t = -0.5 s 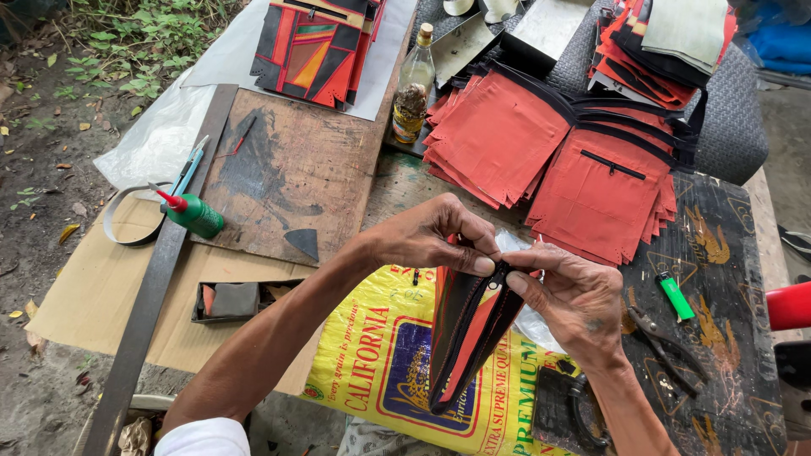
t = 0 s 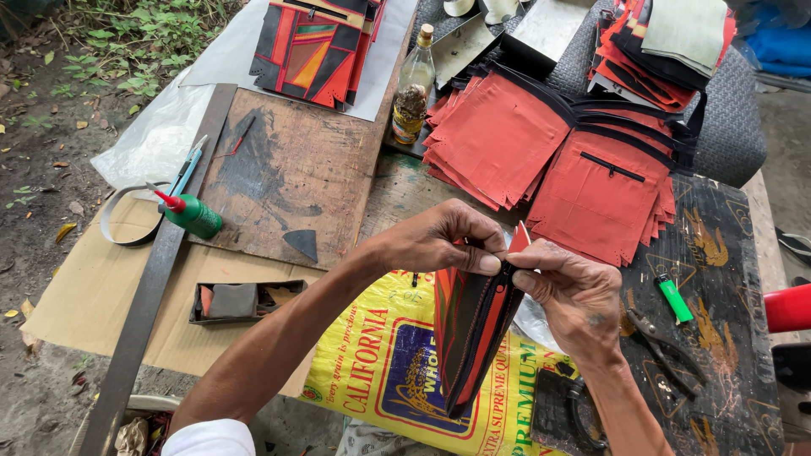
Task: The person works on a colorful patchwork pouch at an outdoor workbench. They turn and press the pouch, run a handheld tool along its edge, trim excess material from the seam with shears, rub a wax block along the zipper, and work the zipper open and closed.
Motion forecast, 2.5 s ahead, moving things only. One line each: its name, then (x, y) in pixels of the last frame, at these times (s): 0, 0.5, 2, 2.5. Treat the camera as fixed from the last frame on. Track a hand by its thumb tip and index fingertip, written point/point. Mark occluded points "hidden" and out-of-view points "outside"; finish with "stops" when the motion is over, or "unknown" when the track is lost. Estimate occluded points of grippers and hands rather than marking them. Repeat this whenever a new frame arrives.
colorful patchwork zipper pouch: (475, 324) (481, 326) (492, 324) (459, 251)
left hand: (497, 273)/(492, 271) (506, 263)/(502, 263) (523, 252)/(527, 257) (478, 156)/(478, 168)
right hand: (515, 282)/(512, 261) (518, 262)/(520, 260) (542, 261)/(545, 253) (496, 307)/(495, 304)

